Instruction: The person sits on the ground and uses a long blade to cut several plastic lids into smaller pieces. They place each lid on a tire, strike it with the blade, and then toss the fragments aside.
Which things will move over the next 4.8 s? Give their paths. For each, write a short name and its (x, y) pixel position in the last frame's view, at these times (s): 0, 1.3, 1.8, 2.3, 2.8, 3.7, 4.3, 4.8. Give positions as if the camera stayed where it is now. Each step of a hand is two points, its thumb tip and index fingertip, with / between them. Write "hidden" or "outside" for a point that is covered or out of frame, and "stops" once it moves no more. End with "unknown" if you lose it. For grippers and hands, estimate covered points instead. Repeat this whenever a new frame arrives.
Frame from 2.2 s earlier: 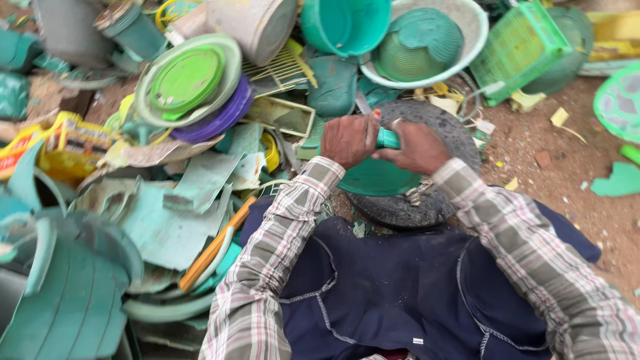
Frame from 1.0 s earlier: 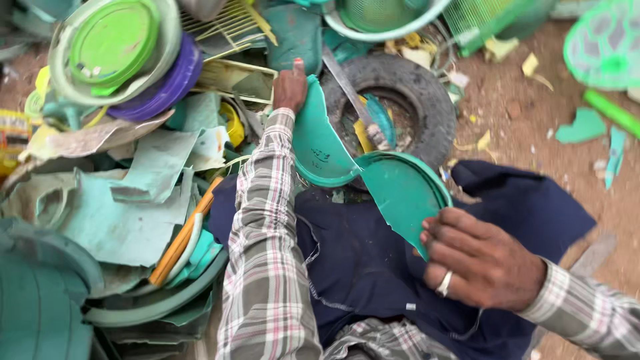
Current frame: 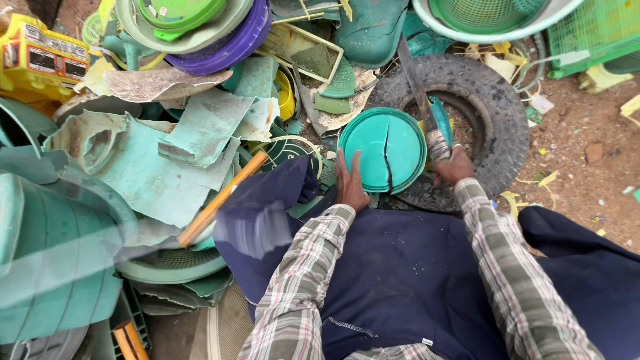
teal plastic lid: (383, 150) (392, 132) (378, 115) (365, 121) (377, 80) (355, 86) (369, 89) (363, 91)
long machete blade: (420, 98) (410, 137) (448, 143) (437, 136) (510, 154) (415, 161) (413, 147) (562, 173)
left hand: (361, 190)/(356, 152) (366, 151)/(358, 153) (369, 141)/(355, 133) (335, 118)/(331, 107) (363, 118)/(354, 106) (338, 107)/(323, 104) (339, 103)/(317, 103) (332, 104)/(315, 106)
right hand: (428, 165)/(441, 150) (431, 191)/(444, 199) (450, 218)/(452, 232) (442, 223)/(444, 232) (478, 186)/(473, 175) (452, 242)/(457, 240) (451, 203)/(464, 208) (514, 226)/(500, 224)

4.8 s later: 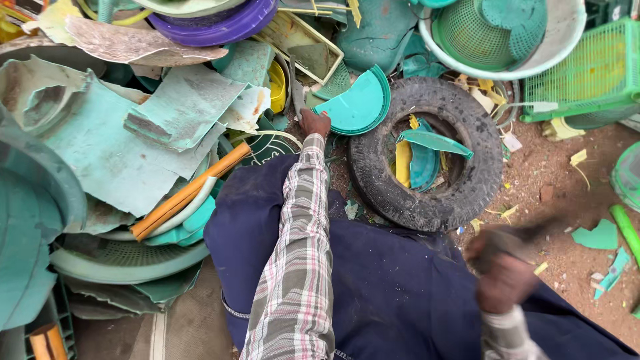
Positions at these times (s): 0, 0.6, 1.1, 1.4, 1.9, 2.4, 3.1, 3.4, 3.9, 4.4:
teal plastic lid: (357, 104) (363, 96) (446, 131) (439, 149) (416, 149) (410, 258) (417, 187) (387, 186) (403, 153) outside
long machete blade: (560, 220) (428, 182) (472, 245) (472, 245) (472, 245) (472, 245) (472, 245) (472, 245) (472, 245) (411, 143)
left hand: (324, 111)/(306, 109) (328, 102)/(316, 99) (379, 68)/(373, 61) (344, 56)/(357, 51) (345, 118)/(343, 115) (371, 117)/(384, 103) (384, 171)/(397, 172) (361, 161)/(366, 161) (365, 140)/(364, 133) outside
right hand: (493, 260)/(477, 256) (439, 249)/(420, 265) (480, 128)/(476, 118) (524, 107)/(503, 109) (449, 186)/(432, 181) (430, 273)/(383, 267) (422, 205)/(434, 174) (385, 227)/(405, 187) (454, 172)/(455, 156) (419, 165)/(417, 165)

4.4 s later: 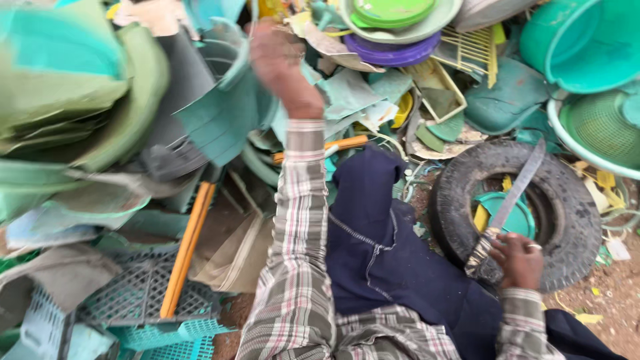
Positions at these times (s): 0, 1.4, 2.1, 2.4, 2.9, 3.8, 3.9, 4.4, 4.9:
long machete blade: (514, 195) (524, 201) (519, 200) (526, 202) (518, 199) (509, 201) (509, 197) (520, 214) (595, 237)
bright green round lid: (392, 8) (392, 8) (400, 67) (400, 61) (471, 160) (456, 171) (456, 171) (456, 183) (462, 185)
pale green round plate with small lids: (400, 16) (398, 72) (400, 71) (400, 71) (400, 71) (182, 13) (127, 21) hidden hidden
left hand: (278, 41)/(276, 29) (392, 135)/(396, 112) (402, 93)/(391, 107) (389, 84)/(380, 88) (444, 136)/(434, 130) (277, 17)/(257, 10) (291, 8)/outside (442, 146)/(429, 138) (442, 199)/(427, 187)
right hand: (511, 235)/(509, 235) (480, 263)/(504, 263) (475, 261)/(500, 261) (487, 261)/(499, 263) (481, 253)/(489, 255) (474, 254)/(481, 255) (471, 254)/(481, 255) (488, 281)/(488, 273) (505, 340)/(526, 334)

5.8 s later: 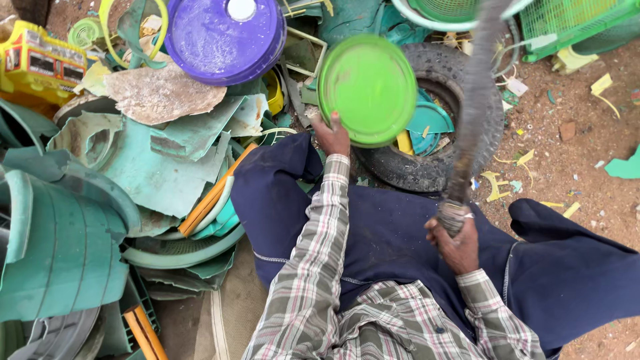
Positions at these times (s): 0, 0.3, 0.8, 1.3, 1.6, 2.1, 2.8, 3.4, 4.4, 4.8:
long machete blade: (476, 100) (410, 110) (491, 114) (408, 71) (437, 81) stops
bright green round lid: (367, 90) (371, 122) (374, 119) (375, 115) (388, 104) (416, 129) (438, 181) (438, 183) (430, 202) (427, 176)
left hand: (337, 117)/(328, 118) (351, 145)/(342, 145) (351, 144)/(350, 146) (356, 134)/(350, 136) (348, 125)/(342, 117) (383, 102)/(377, 83) (466, 105)/(447, 120) (453, 86)/(441, 115) (358, 41)/(356, 55) (311, 20)/(316, 38)
right hand: (434, 219)/(446, 211) (424, 220)/(429, 208) (504, 134)/(527, 113) (421, 161)/(431, 164) (432, 127)/(469, 106) (422, 128)/(435, 120) (437, 171)/(454, 161) (435, 156)/(451, 149) (466, 326)/(461, 313) (499, 286)/(499, 273)

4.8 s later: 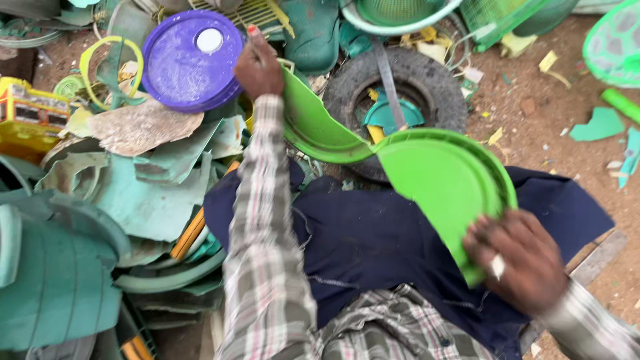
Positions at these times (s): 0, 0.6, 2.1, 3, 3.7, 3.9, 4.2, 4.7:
long machete blade: (389, 88) (389, 88) (407, 139) (420, 92) (379, 113) (374, 115) (369, 117) (361, 89)
bright green round lid: (390, 160) (355, 147) (347, 128) (347, 111) (336, 110) (335, 109) (338, 108) (322, 85)
left hand: (258, 37)/(268, 53) (335, 160)/(303, 156) (323, 146)/(317, 148) (312, 118)/(290, 106) (311, 142)/(314, 128) (314, 143)/(315, 129) (320, 140)/(323, 129) (316, 125)/(306, 117)
right hand: (471, 248)/(465, 234) (395, 167)/(386, 138) (409, 153)/(405, 147) (422, 173)/(423, 183) (399, 190)/(404, 198) (397, 191)/(403, 198) (394, 192)/(402, 200) (398, 167)/(405, 167)

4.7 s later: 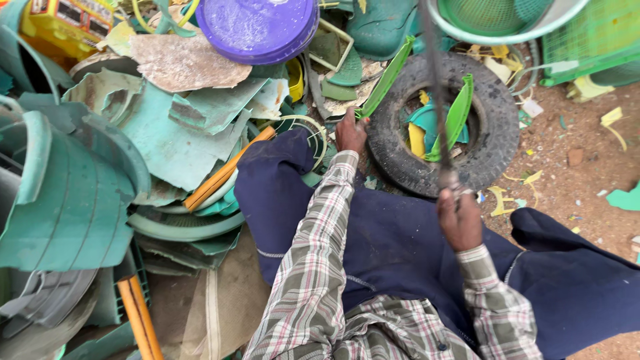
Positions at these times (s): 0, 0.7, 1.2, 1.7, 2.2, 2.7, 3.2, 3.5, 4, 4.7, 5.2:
long machete blade: (437, 100) (400, 130) (419, 127) (459, 173) (435, 105) (621, 110) (604, 108) (585, 101) (448, 142) (427, 128) (466, 140)
bright green round lid: (386, 80) (405, 94) (394, 120) (394, 114) (365, 123) (439, 126) (440, 112) (303, 66) (398, 109) (389, 85) (394, 68)
left hand: (366, 118)/(359, 108) (365, 125)/(367, 114) (356, 143)/(363, 133) (363, 130)/(357, 128) (356, 130)/(351, 134) (429, 125)/(419, 121) (415, 124)/(408, 125) (288, 106)/(308, 107) (382, 110)/(373, 97) (370, 113)/(363, 108) (365, 95)/(364, 88)
right hand: (447, 190)/(451, 191) (411, 193)/(413, 210) (428, 210)/(436, 221) (452, 195)/(458, 191) (447, 192)/(451, 187) (568, 175)/(554, 187) (560, 174)/(551, 185) (543, 171)/(536, 183) (453, 195)/(461, 203) (443, 212)/(453, 217) (463, 163)/(467, 158)

